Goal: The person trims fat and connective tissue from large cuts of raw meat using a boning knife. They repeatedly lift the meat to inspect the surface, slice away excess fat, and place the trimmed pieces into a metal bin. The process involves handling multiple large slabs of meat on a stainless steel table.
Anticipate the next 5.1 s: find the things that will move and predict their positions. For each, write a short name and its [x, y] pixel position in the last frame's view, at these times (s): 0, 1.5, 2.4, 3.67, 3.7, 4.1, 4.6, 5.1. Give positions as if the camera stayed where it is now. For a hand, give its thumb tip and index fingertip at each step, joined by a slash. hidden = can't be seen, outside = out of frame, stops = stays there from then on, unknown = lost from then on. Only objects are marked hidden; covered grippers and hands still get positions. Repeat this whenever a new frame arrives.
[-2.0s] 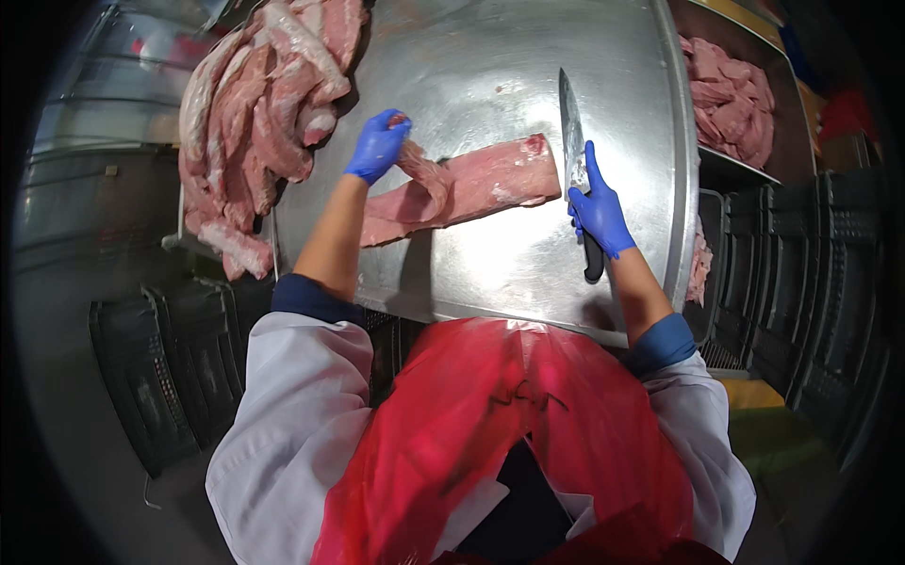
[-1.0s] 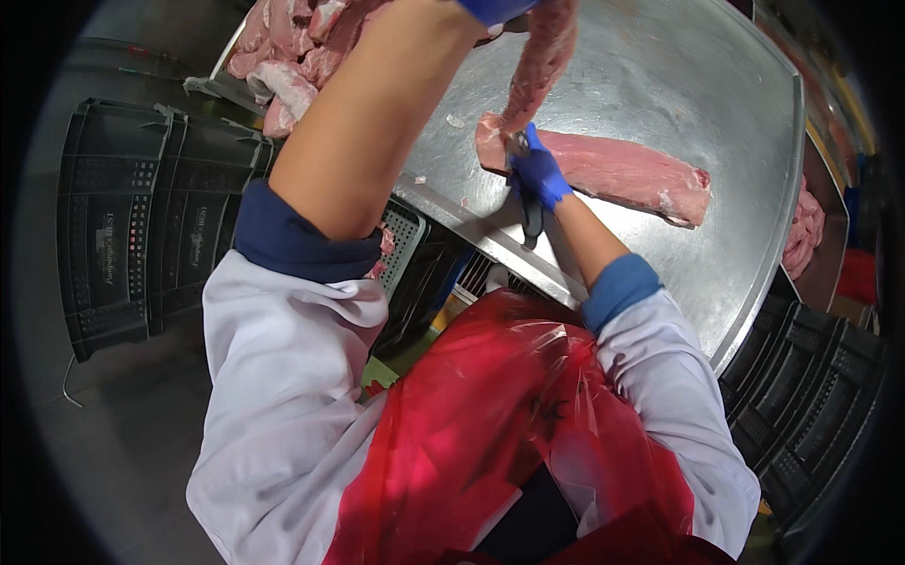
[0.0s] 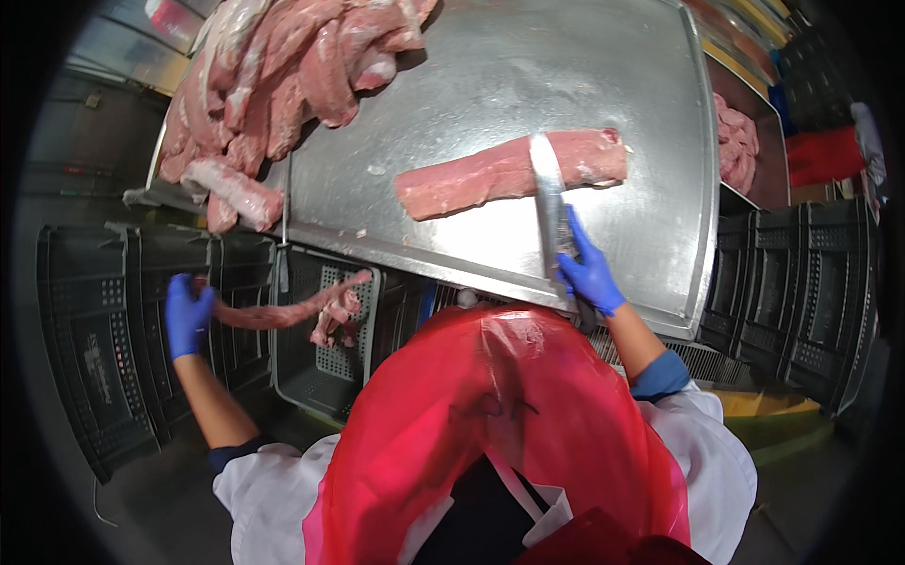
black-handled knife: [557, 230] [615, 171] [625, 133] [632, 197] [633, 205] [664, 222] [686, 273] [598, 150]
long pork loin: [512, 169] [540, 189] [532, 189] [535, 190] [535, 190] [543, 186] [577, 177] [615, 156]
small meat trimming: hidden [567, 111] hidden [310, 267] [308, 291] hidden hidden hidden
left hand: [202, 276]/[190, 264] [565, 107]/[560, 106] [562, 116]/[545, 116] [298, 263]/[299, 267] [303, 271]/[301, 273] [555, 208]/[519, 161] [558, 164]/[511, 138] [570, 143]/[552, 105]
right hand: [560, 259]/[570, 210] [618, 180]/[612, 146] [616, 141]/[634, 119] [624, 210]/[639, 184] [628, 214]/[643, 190] [662, 236]/[680, 209] [680, 283]/[701, 260] [601, 162]/[609, 127]

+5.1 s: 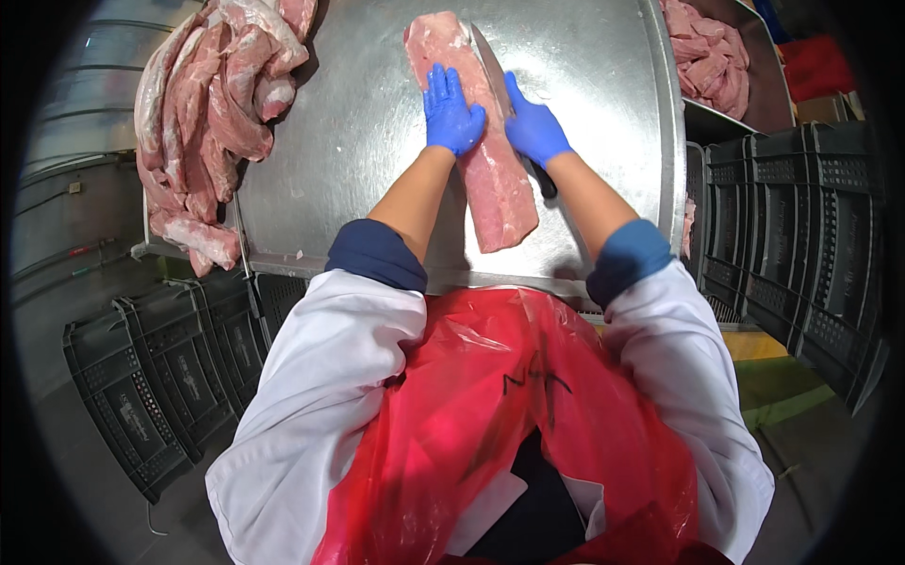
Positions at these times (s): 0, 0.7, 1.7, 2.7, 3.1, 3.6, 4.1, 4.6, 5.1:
black-handled knife: [506, 106] [517, 152] [563, 176] [522, 194] [526, 162] [648, 249] [687, 283] [650, 241] [587, 189]
tiny meat scraps: hidden hidden hidden [555, 89] [555, 89] [555, 89] [627, 205] hidden hidden
left hand: [476, 107]/[446, 71] [479, 101]/[448, 67] [459, 94]/[431, 61] [451, 97]/[420, 70] [444, 99]/[417, 68] [545, 117]/[512, 84] [619, 195]/[630, 177] [435, 283]/[438, 271] [238, 327]/[236, 330]
right hand: [513, 119]/[514, 75] [523, 160]/[521, 117] [570, 209]/[572, 159] [543, 238]/[534, 187] [543, 190]/[535, 139] [640, 282]/[663, 237] [668, 326]/[703, 280] [647, 281]/[662, 226] [598, 220]/[593, 165]

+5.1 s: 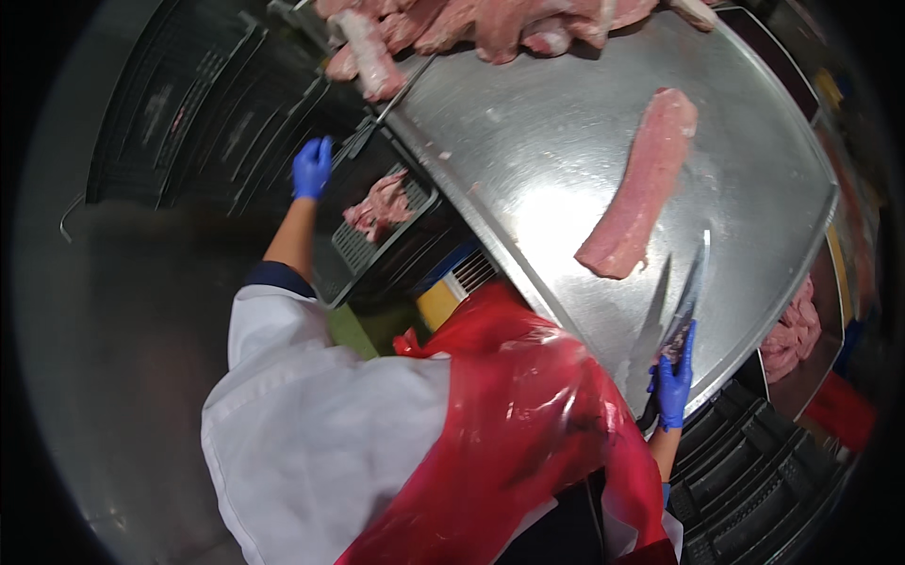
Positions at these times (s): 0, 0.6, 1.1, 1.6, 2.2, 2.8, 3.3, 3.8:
black-handled knife: [676, 336] [685, 398] [668, 436] [698, 383] [709, 327] [674, 280] [696, 253] [655, 290]
long pork loin: [646, 186] [645, 183] [662, 238] [668, 244] [643, 207] stops
left hand: [336, 144]/[329, 144] [649, 199]/[630, 147] [621, 234]/[624, 224] [635, 149]/[622, 116] [642, 235]/[655, 184] [639, 218]/[650, 182] [640, 225]/[653, 186] [636, 229]/[654, 189]
right hand: [663, 359]/[693, 327] [663, 419]/[701, 401] [645, 448]/[681, 439] [680, 394]/[715, 381] [693, 327]/[726, 326] [672, 286]/[703, 262] [681, 264]/[710, 247] [646, 304]/[681, 280]

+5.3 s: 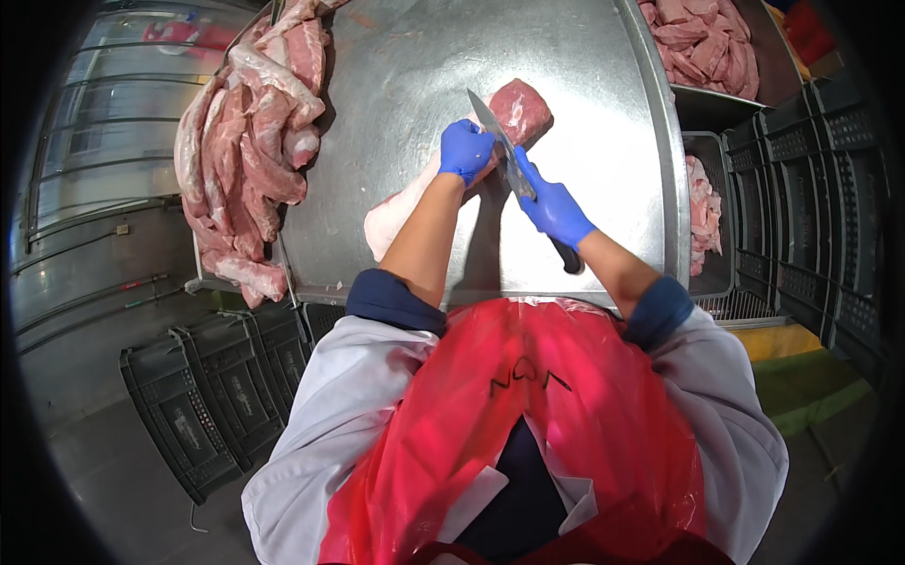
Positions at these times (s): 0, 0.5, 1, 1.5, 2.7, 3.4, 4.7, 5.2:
black-handled knife: [519, 178] [500, 153] [499, 193] [474, 173] [473, 182] [436, 198] [375, 251] [403, 254]
long pork loin: [455, 167] [460, 161] [459, 162] [453, 160] [427, 186] stops
wide sheet of pale fat: [478, 158] [463, 152] [451, 169] [451, 157] [414, 198] [402, 193] [365, 219] [572, 170]
left hand: [490, 133]/[485, 141] [485, 128]/[480, 134] [478, 122]/[476, 127] [472, 118]/[468, 123] [488, 155]/[477, 149] [477, 153]/[459, 146] [429, 268]/[416, 232] [731, 308]/[727, 237]
right hand: [524, 186]/[515, 139] [506, 177]/[504, 135] [496, 198]/[497, 149] [472, 185]/[477, 140] [479, 211]/[480, 195] [441, 219]/[438, 201] [374, 261]/[372, 250] [404, 276]/[402, 228]

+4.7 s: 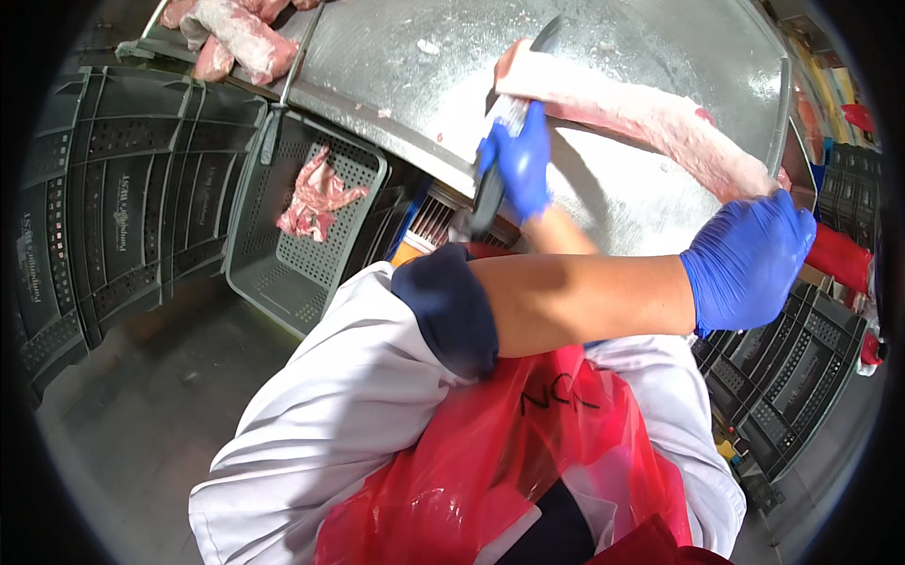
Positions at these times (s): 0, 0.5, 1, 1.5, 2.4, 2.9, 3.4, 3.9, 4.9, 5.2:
black-handled knife: [509, 116] [529, 144] [693, 160] [671, 146] [695, 183] [662, 143] [652, 143] [645, 147] [658, 120] [613, 118]
long pork loin: [608, 113] [608, 113] [619, 98] [605, 100] [608, 104] [610, 110] [611, 106] [623, 111] [615, 107] [615, 107]
wide sheet of pale fat: [651, 113] [818, 277] hidden hidden hidden hidden hidden hidden hidden hidden
narrow strip of pale fat: hidden hidden hidden hidden hidden hidden [643, 91] [644, 91] [561, 78] [578, 94]
left hand: [782, 269]/[785, 236] [833, 372]/[843, 351] [622, 104]/[612, 67] [582, 105]/[580, 88] [653, 95]/[638, 85] [648, 86]/[634, 87] [650, 83]/[641, 84] [661, 84]/[654, 84] [551, 91]/[541, 61] [600, 77]/[608, 59]
right hand: [501, 125]/[499, 111] [515, 168]/[544, 118] [688, 174]/[715, 147] [664, 171]/[687, 138] [685, 185]/[712, 172] [656, 155]/[673, 119] [651, 153]/[662, 113] [642, 162]/[652, 121] [654, 127]/[672, 95] [615, 130]/[618, 92]

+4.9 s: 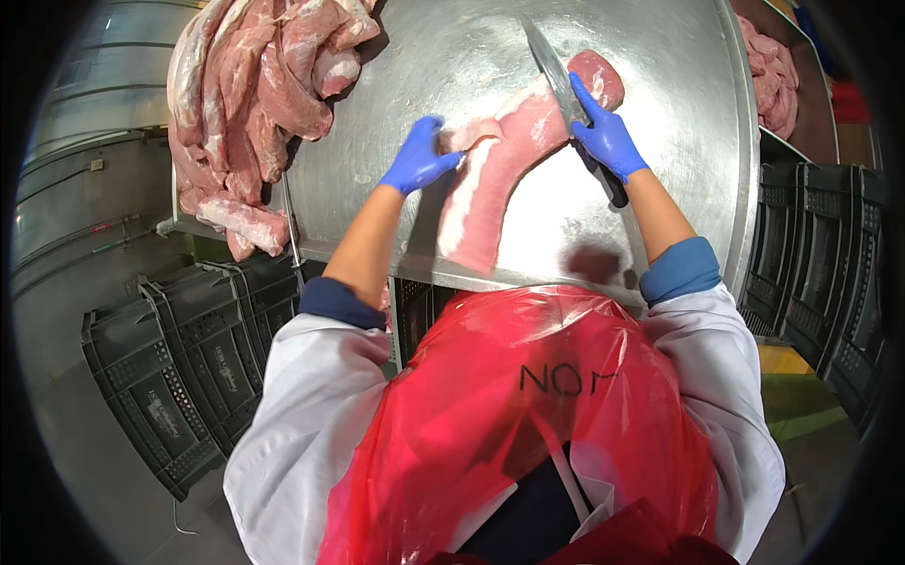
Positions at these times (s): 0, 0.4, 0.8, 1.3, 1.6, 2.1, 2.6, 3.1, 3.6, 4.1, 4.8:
black-handled knife: [575, 113] [527, 147] [531, 181] [509, 176] [495, 184] [493, 232] [431, 225] [422, 234] [602, 85] [630, 207] [575, 89]
long pork loin: [509, 148] [509, 148] [509, 148] [509, 148] [509, 148] [509, 148] [509, 148] [509, 148] [502, 173] [525, 180] [540, 164]
narrow strip of pale fat: [471, 137] [486, 147] [491, 146] [477, 152] [472, 155] [439, 175] [406, 181] [715, 203] hidden hidden hidden
left hand: [466, 158]/[450, 132] [493, 119]/[493, 93] [521, 106]/[520, 86] [511, 88]/[512, 70] [508, 86]/[506, 76] [458, 73]/[454, 56] [489, 16]/[491, 4] [843, 257]/[848, 238] [501, 203]/[493, 167] [524, 177]/[511, 162] [548, 88]/[539, 96]
right hand: [576, 124]/[574, 77] [531, 160]/[522, 117] [532, 190]/[521, 143] [513, 192]/[503, 144] [507, 209]/[491, 162] [504, 241]/[480, 196] [449, 227]/[430, 186] [455, 219]/[444, 182] [597, 92]/[601, 55] [636, 228]/[630, 165] [579, 106]/[580, 59]

